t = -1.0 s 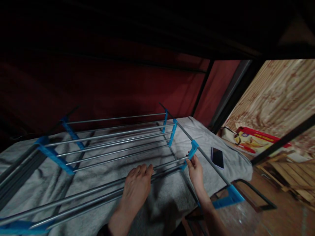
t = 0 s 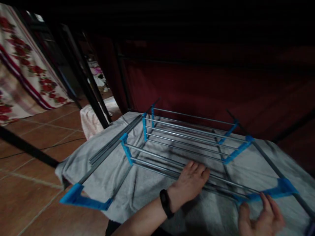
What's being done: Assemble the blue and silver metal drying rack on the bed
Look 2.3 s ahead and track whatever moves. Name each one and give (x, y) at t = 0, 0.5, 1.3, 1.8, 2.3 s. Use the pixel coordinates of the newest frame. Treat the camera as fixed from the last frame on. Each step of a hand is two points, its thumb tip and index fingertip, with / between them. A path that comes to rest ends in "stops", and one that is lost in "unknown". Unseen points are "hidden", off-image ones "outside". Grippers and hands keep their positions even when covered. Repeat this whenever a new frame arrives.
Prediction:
left hand: (203, 178)/(209, 172) (162, 162)/(166, 154) (153, 155)/(152, 158) (151, 156)/(151, 159) (125, 163)/(122, 159)
right hand: (243, 202)/(261, 194) (219, 188)/(218, 175) unknown

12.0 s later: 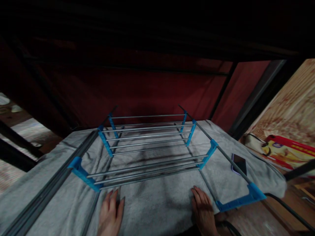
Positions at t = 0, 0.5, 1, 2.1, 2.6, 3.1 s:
left hand: (121, 202)/(117, 193) (120, 209)/(125, 198) (121, 206)/(124, 195) stops

